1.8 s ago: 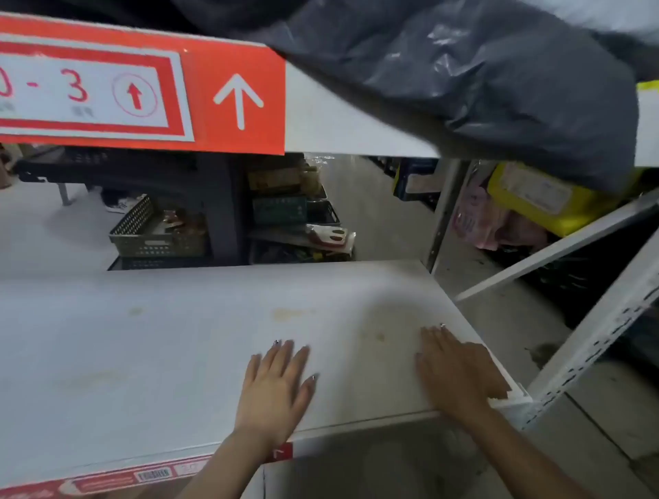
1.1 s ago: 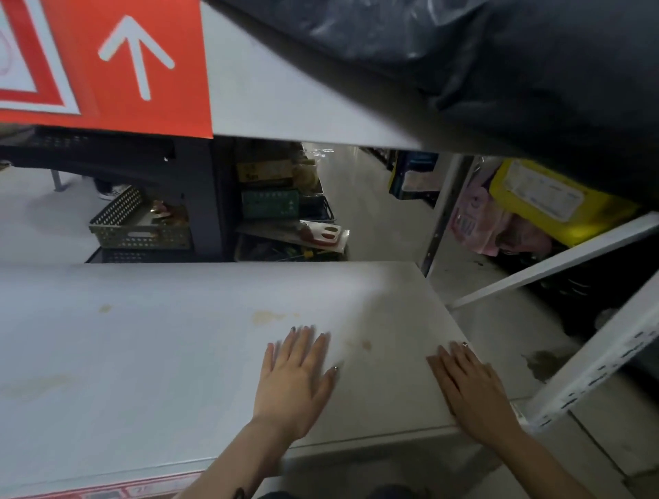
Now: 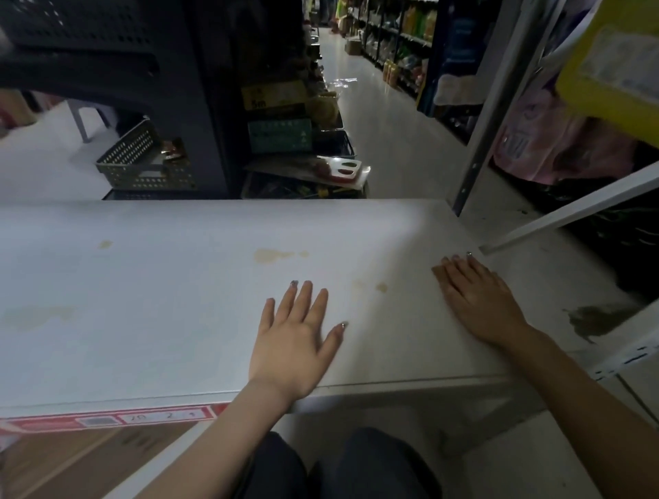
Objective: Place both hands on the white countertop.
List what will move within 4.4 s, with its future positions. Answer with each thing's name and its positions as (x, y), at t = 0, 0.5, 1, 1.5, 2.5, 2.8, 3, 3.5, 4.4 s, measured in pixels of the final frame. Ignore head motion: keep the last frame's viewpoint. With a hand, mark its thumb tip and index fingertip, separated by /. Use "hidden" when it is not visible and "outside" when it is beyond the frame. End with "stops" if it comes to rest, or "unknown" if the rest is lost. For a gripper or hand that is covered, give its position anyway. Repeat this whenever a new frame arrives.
small brown cloth: (461, 282) (446, 249) (437, 228) (430, 214) (432, 222) (434, 233) (437, 243) (440, 282) (445, 339)
left hand: (340, 324)/(323, 277) (343, 317)/(326, 279) (338, 322)/(323, 295) (339, 318)/(323, 296) (341, 324)/(324, 296) (334, 291)/(319, 250) (327, 295)/(313, 255) (332, 297)/(330, 267) (329, 299)/(328, 269)
right hand: (446, 282)/(440, 252) (431, 246)/(432, 224) (421, 225)/(424, 207) (414, 210)/(418, 195) (415, 221)/(419, 203) (417, 231)/(420, 212) (419, 241)/(422, 219) (422, 282)/(424, 252) (418, 326)/(426, 313)

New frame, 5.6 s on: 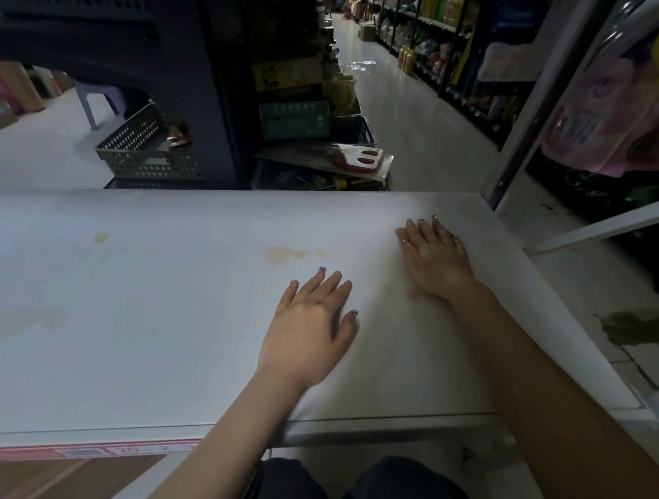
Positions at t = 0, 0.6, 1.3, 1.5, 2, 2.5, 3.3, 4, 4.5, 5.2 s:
small brown cloth: (425, 245) (411, 210) (408, 200) (408, 202) (407, 229) (408, 256) (416, 290) (421, 322) (429, 346) (428, 357)
left hand: (354, 306)/(351, 275) (351, 308)/(352, 279) (349, 311)/(348, 289) (349, 311)/(348, 288) (354, 307)/(352, 276) (352, 305)/(352, 270) stops
right hand: (404, 236)/(405, 217) (391, 204)/(396, 190) (388, 191)/(394, 181) (388, 194)/(394, 183) (386, 225)/(391, 204) (384, 252)/(389, 224) (398, 291)/(396, 247) (400, 325)/(401, 267) (399, 331)/(407, 318) (397, 343)/(406, 323)

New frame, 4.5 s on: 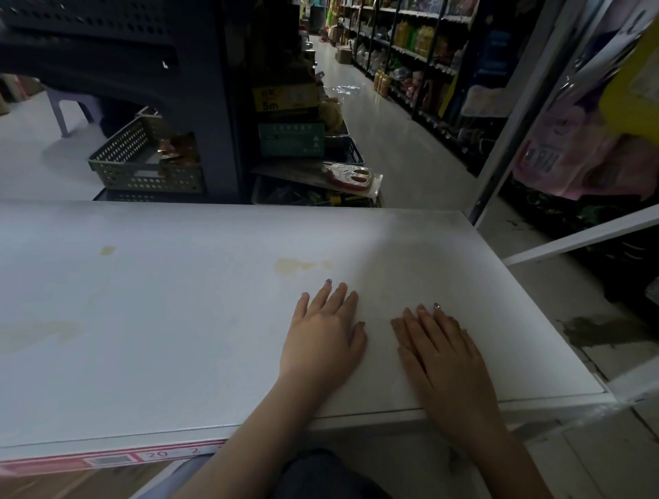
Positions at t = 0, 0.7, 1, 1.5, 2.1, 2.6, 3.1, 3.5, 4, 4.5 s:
small brown cloth: (429, 345) (430, 355) (415, 336) (394, 296) (377, 255) (361, 227) (356, 215) (357, 221) (359, 240) (364, 264)
left hand: (363, 316)/(356, 279) (360, 319)/(355, 279) (361, 319)/(355, 279) (359, 321)/(350, 298) (357, 323)/(348, 304) (358, 324)/(351, 302) (358, 324)/(352, 302) (357, 322)/(350, 301) (357, 323)/(349, 304) (340, 329)/(333, 312)
right hand: (405, 332)/(406, 321) (404, 343)/(406, 326) (392, 321)/(399, 310) (371, 284)/(381, 288) (355, 248)/(361, 226) (342, 222)/(349, 205) (337, 211)/(342, 196) (337, 217)/(343, 201) (339, 235)/(344, 216) (340, 259)/(346, 234)

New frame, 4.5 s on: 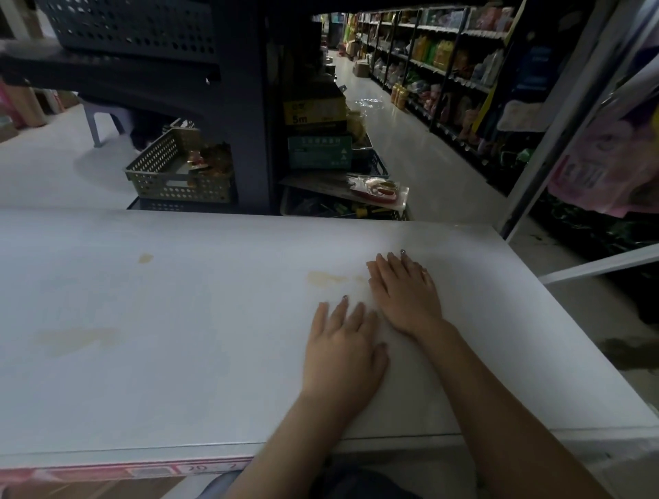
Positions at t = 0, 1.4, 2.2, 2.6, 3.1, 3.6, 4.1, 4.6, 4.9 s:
small brown cloth: (396, 279) (395, 367) (393, 384) (383, 356) (373, 319) (366, 286) (359, 259) (354, 239) (351, 230)
left hand: (377, 346)/(367, 327) (303, 327)/(285, 290) (302, 325)/(284, 290) (303, 326)/(284, 290) (302, 324)/(284, 289) (301, 322)/(284, 289) (301, 319)/(283, 286) (300, 326)/(283, 308) (299, 328)/(283, 310)
right hand: (373, 273)/(378, 248) (368, 355)/(378, 339) (366, 370)/(374, 349) (358, 346)/(366, 333) (347, 317)/(355, 278) (343, 280)/(350, 252) (338, 255)/(345, 232) (334, 235)/(341, 216) (332, 226)/(339, 211)

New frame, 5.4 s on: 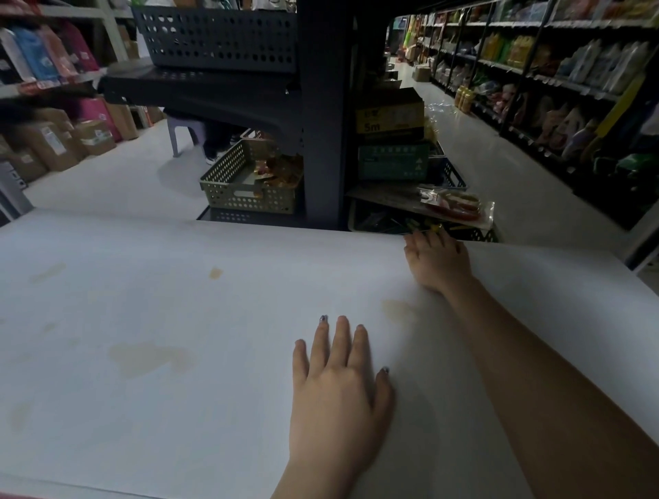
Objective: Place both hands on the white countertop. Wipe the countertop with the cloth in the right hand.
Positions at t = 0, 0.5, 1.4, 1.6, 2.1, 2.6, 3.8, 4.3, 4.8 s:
small brown cloth: (430, 246) (433, 254) (435, 308) (438, 327) (448, 403) (450, 459) (425, 431) (409, 362) (401, 301)
left hand: (378, 371)/(356, 341) (379, 372)/(356, 342) (387, 374)/(360, 317) (387, 371)/(360, 318) (384, 365)/(359, 317) (385, 364)/(361, 318) (351, 409)/(338, 340) (349, 399)/(334, 358) (345, 398)/(333, 362)
right hand: (409, 242)/(413, 226) (411, 250)/(415, 229) (409, 300)/(414, 268) (410, 317)/(416, 281) (423, 405)/(410, 338) (420, 448)/(415, 411) (407, 425)/(393, 380) (395, 368)/(391, 305) (386, 300)/(388, 266)

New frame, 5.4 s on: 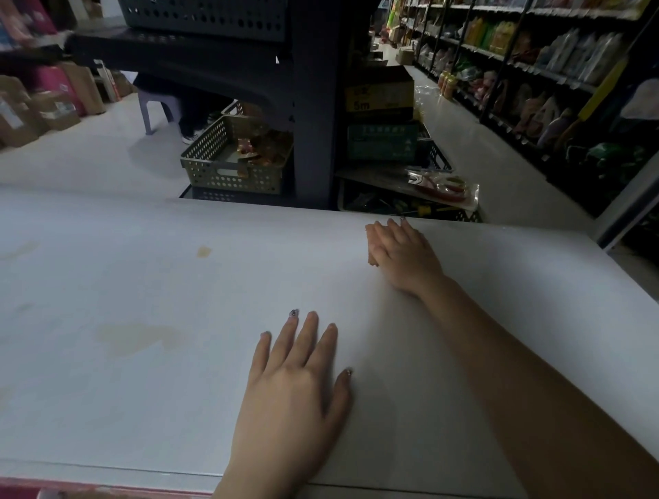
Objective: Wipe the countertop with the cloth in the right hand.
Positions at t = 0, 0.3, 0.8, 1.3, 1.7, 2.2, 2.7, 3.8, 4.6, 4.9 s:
small brown cloth: (388, 245) (387, 237) (387, 230) (389, 244) (389, 289) (390, 353) (394, 401) (391, 376) (377, 314) (370, 281)
left hand: (343, 371)/(330, 336) (342, 372)/(330, 335) (342, 371)/(330, 334) (344, 372)/(329, 337) (347, 373)/(330, 336) (343, 370)/(335, 322) (347, 374)/(335, 318) (342, 368)/(335, 321) (341, 370)/(329, 333) (338, 375)/(327, 341)
right hand: (375, 240)/(377, 215) (372, 233)/(374, 211) (369, 225)/(373, 207) (376, 240)/(376, 216) (370, 283)/(369, 253) (374, 345)/(370, 322) (375, 395)/(365, 358) (371, 369)/(363, 333) (362, 317)/(359, 268) (351, 276)/(355, 246)

